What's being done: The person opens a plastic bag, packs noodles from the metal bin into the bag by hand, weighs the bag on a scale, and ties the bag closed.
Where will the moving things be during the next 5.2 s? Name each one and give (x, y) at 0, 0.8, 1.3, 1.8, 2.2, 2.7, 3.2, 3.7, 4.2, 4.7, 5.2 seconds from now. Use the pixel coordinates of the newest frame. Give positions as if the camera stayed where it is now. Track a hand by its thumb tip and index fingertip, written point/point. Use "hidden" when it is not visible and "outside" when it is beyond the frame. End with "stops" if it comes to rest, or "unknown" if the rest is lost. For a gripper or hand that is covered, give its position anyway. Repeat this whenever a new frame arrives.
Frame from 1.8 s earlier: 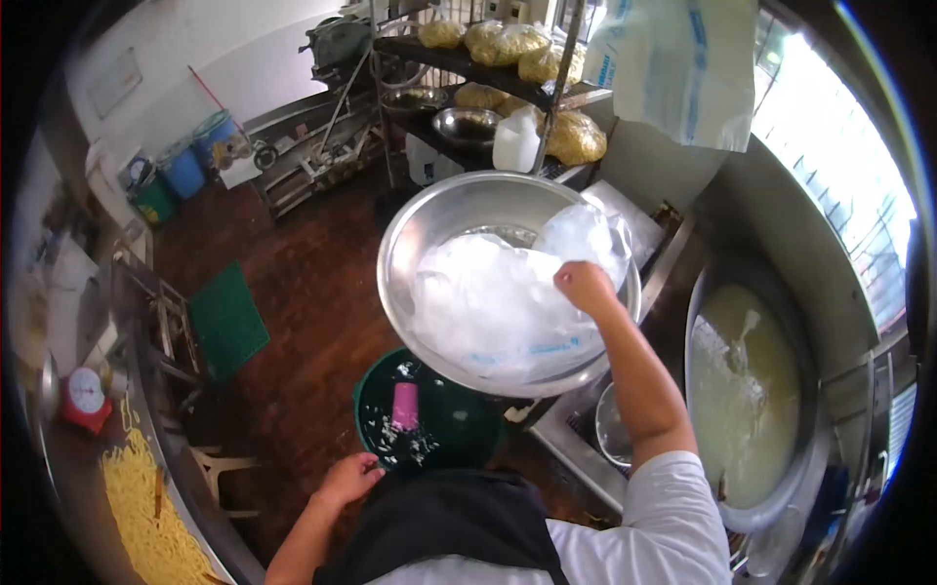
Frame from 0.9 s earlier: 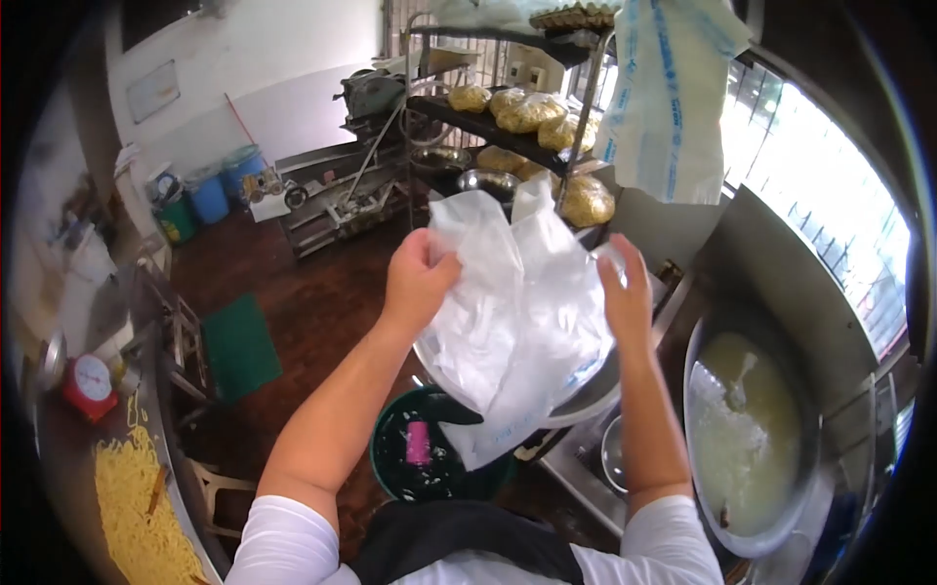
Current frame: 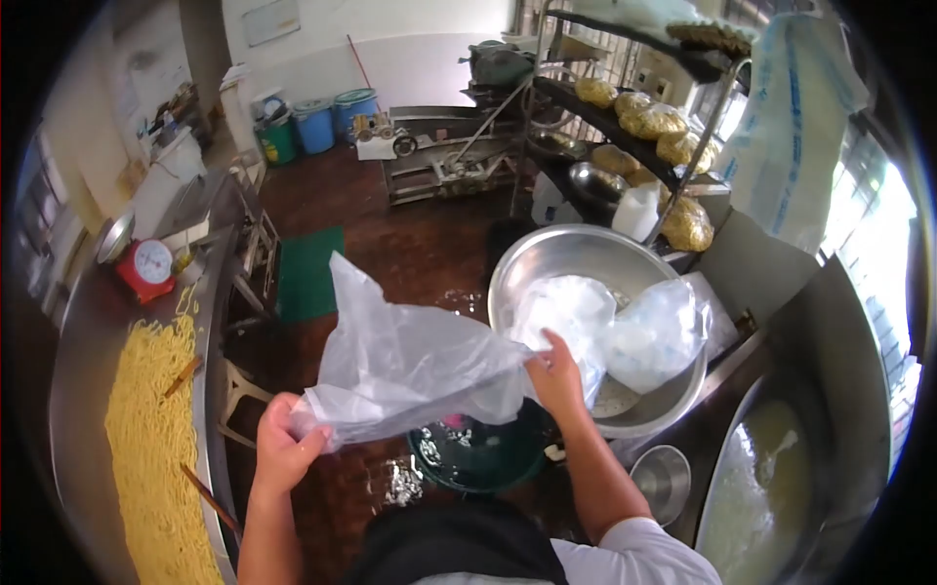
clear plastic bag: (410, 369) (290, 514) (291, 503) (273, 533) (248, 514) (243, 488) (265, 450) (242, 434) (238, 433) (230, 426) (270, 477)
long wooden stick: (209, 499) (209, 499) (209, 499) (182, 458) (134, 359) (154, 350) (155, 345) (155, 345) (166, 335) (150, 274) (178, 299)
long wooden stick: (182, 377) (182, 377) (182, 377) (182, 377) (182, 377) (182, 377) (174, 379) (132, 300) (144, 357) (158, 258) (178, 293)
left hand: (331, 437)/(323, 406) (202, 514)/(215, 495) (269, 541)/(285, 542) (267, 552)/(280, 552) (247, 534)/(259, 536) (247, 505)/(257, 513) (256, 483)/(267, 489) (232, 475)/(243, 478) (235, 468)/(247, 478) (227, 474)/(240, 486) (268, 476)/(279, 485)
right hand: (529, 364)/(538, 338) (363, 483)/(361, 485) (241, 438)/(245, 402) (209, 460)/(219, 461) (151, 323)/(157, 314) (162, 353)/(163, 347) (186, 370)/(191, 364) (167, 268)/(169, 264) (180, 339)/(182, 338) (191, 228)/(181, 229) (211, 285)/(207, 277)

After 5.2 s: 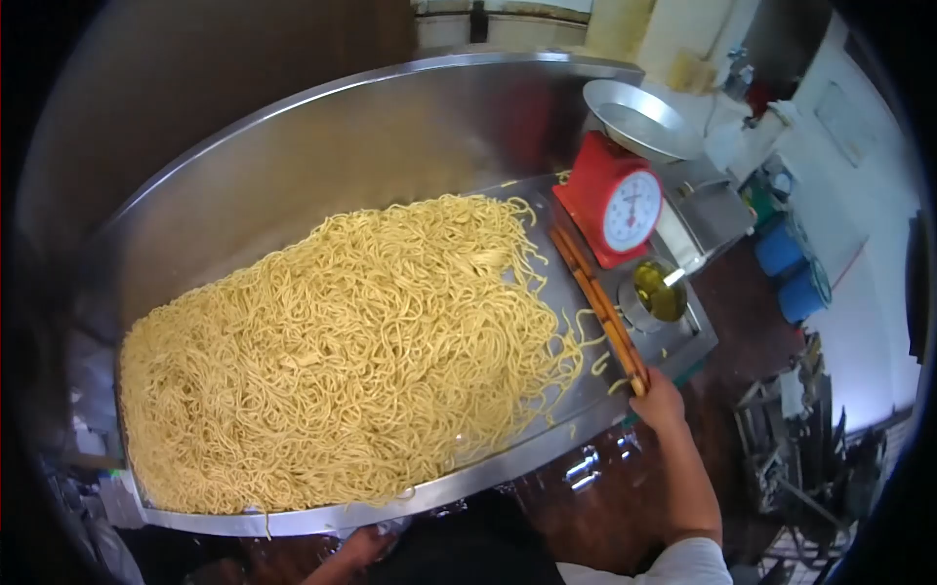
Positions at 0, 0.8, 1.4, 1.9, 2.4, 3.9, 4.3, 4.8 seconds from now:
clear plastic bag: (392, 526) (392, 541) (387, 536) (386, 538) (434, 506) (497, 577) (323, 551) (266, 527)
left hand: (393, 537)/(387, 534) (405, 534)/(402, 529) (418, 521)/(409, 523) (429, 525)/(412, 500) (425, 521)/(421, 510) (379, 572)/(402, 566) (268, 510)/(291, 522) (236, 511)/(252, 505)
right hand: (636, 399)/(646, 376) (482, 224)/(489, 224) (460, 222)/(460, 222) (512, 234)/(514, 235) (669, 384)/(674, 372) outside/(597, 571) (361, 536)/(364, 505) (178, 477)/(158, 446)

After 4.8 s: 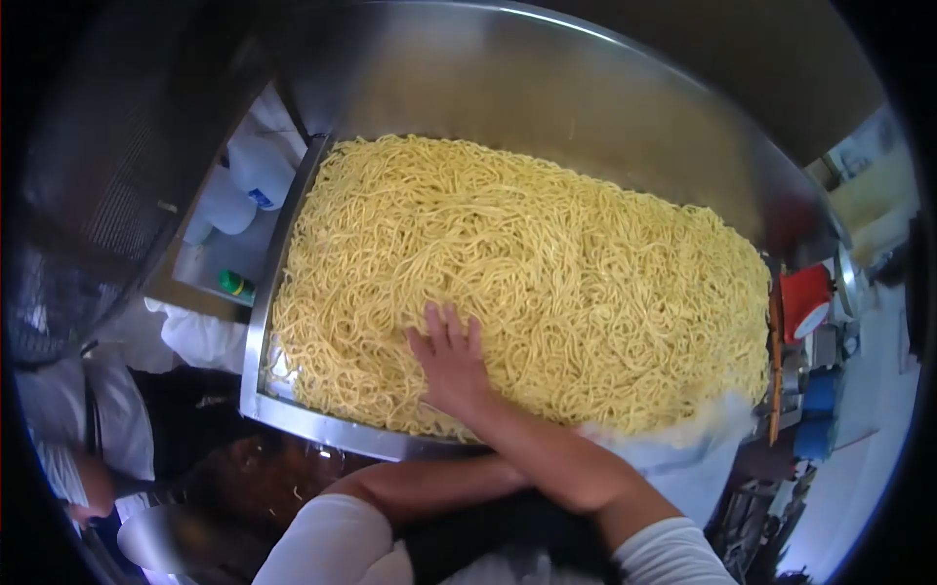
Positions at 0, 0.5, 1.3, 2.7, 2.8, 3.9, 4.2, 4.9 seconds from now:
clear plastic bag: (681, 461) (603, 456) (539, 408) (530, 425) (525, 432) (472, 393) (548, 418) (483, 423)
bunch of yellow noodles: (461, 314) (539, 226) (530, 308) (497, 401) (493, 400) (439, 378) (476, 375) (434, 393)
left hand: (573, 446)/(592, 439) (546, 397)/(576, 418) (447, 294)/(458, 298) (472, 315)/(474, 324) (454, 333)/(456, 345) (530, 334)/(524, 305) (538, 386)/(553, 347) (413, 433)/(429, 409)
right hand: (424, 381)/(416, 329) (548, 192)/(555, 192) (528, 393)/(529, 376) (548, 434)/(505, 399) (542, 392)/(510, 350) (471, 456)/(452, 444) (579, 305)/(568, 276) (710, 236)/(719, 231)

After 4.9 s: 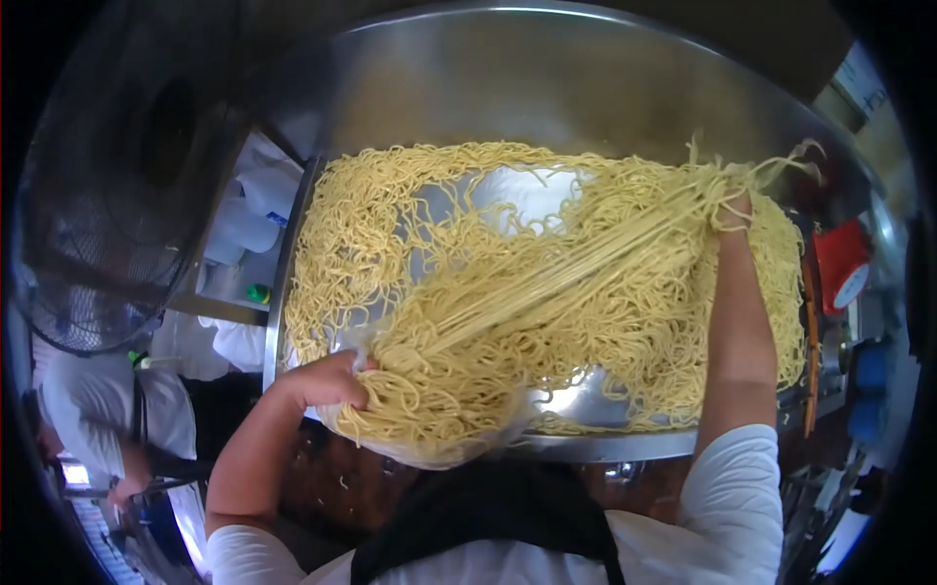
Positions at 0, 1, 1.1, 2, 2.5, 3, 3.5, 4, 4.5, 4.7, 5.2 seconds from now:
clear plastic bag: (432, 402) (354, 415) (387, 402) (420, 381) (405, 380) (399, 372) (321, 380) (420, 344) (446, 354) (463, 382) (425, 363)
bunch of yellow noodles: (439, 380) (430, 351) (441, 358) (436, 367) (409, 370) (398, 367) (379, 398) (415, 341) (460, 362) (485, 374) (435, 370)
left hand: (361, 406)/(382, 387) (379, 398)/(418, 273) (451, 377)/(458, 297) (393, 375)/(422, 358) (341, 380)/(356, 344) (335, 358)/(342, 328) (340, 370)/(378, 303) (508, 368)/(506, 320) (527, 336)/(529, 306) (481, 359)/(493, 321) (359, 361)/(354, 327)
right hand: (704, 194)/(716, 186) (301, 393)/(285, 359) (314, 399)/(301, 373) (635, 226)/(638, 207) (668, 224)/(658, 186) (463, 372)/(480, 340) (352, 361)/(337, 341) (396, 391)/(391, 374) (563, 365)/(566, 322) (578, 323)/(583, 290) (711, 239)/(707, 220)

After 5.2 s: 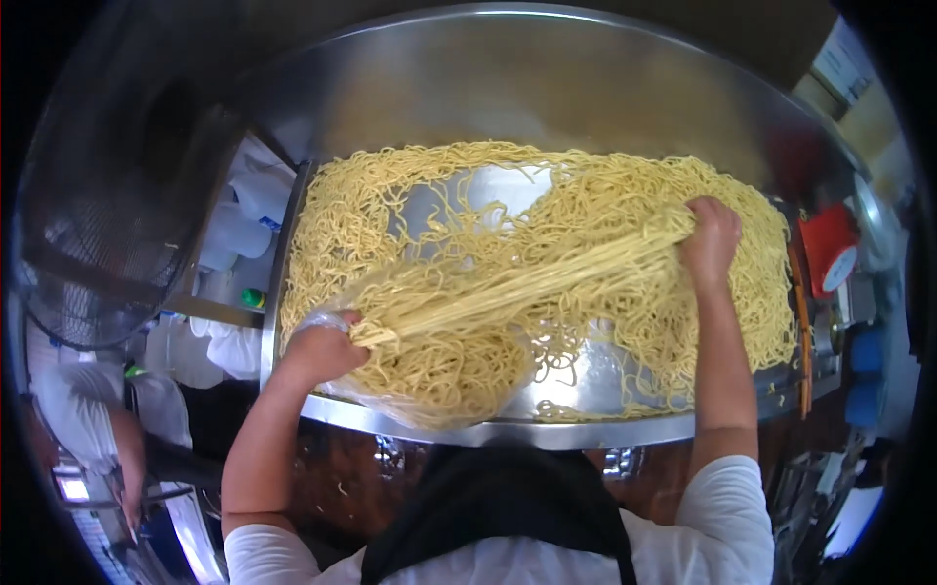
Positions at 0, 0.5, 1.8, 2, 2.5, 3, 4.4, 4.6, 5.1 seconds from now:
clear plastic bag: (422, 354) (413, 350) (438, 344) (464, 337) (505, 360) (450, 361) (476, 359) (478, 375) (457, 355)
bunch of yellow noodles: (432, 358) (421, 351) (431, 335) (478, 332) (509, 353) (450, 361) (481, 353) (488, 368) (455, 350)
left hand: (357, 353)/(351, 322) (352, 355)/(342, 328) (531, 359)/(536, 317) (543, 322)/(552, 300) (478, 357)/(504, 334) (381, 369)/(390, 371) (452, 370)/(451, 280) (518, 317)/(528, 260) (414, 354)/(416, 322)
right hand: (695, 224)/(690, 206) (672, 224)/(658, 194) (395, 402)/(386, 380) (428, 389)/(421, 369) (583, 293)/(582, 276) (752, 193)/(757, 192) (533, 299)/(526, 269) (445, 289)/(446, 257) (646, 279)/(642, 268)

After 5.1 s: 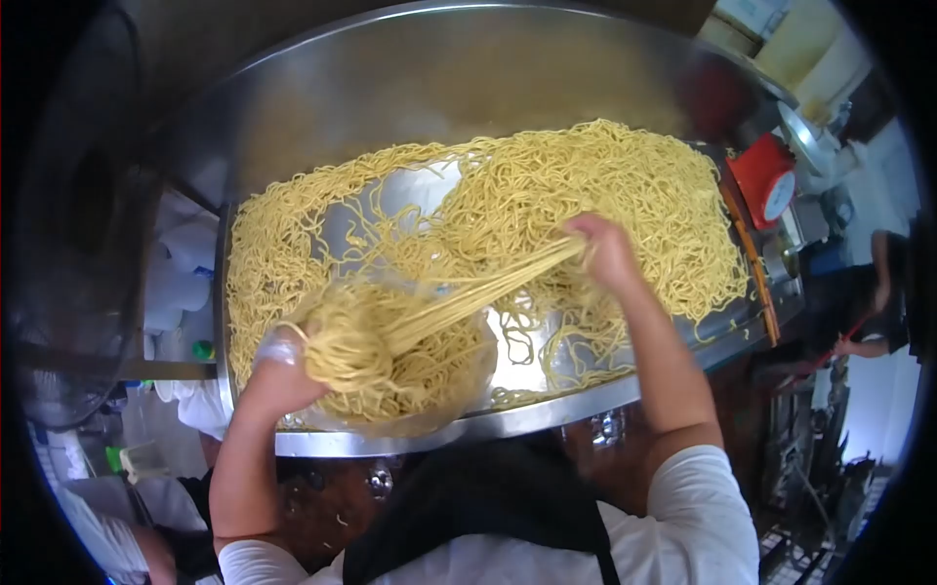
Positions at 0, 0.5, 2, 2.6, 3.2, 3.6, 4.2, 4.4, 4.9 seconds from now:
clear plastic bag: (388, 363) (380, 360) (389, 352) (356, 352) (423, 339) (430, 321) (426, 333) (426, 337) (450, 336)
bunch of yellow noodles: (388, 358) (383, 357) (379, 385) (356, 352) (420, 336) (421, 306) (433, 342) (432, 341) (457, 340)
left hand: (346, 370)/(343, 339) (316, 394)/(325, 365) (271, 376)/(305, 327) (235, 397)/(280, 359) (340, 386)/(306, 340) (474, 377)/(433, 339) (395, 339)/(403, 326) (411, 355)/(396, 324) (392, 310)/(397, 330)
right hand: (568, 247)/(562, 238) (668, 177)/(668, 170) (356, 367)/(359, 364) (470, 317)/(476, 308) (478, 304)/(479, 303) (448, 386)/(454, 370) (525, 344)/(524, 334) (576, 345)/(576, 338) (664, 319)/(658, 314)

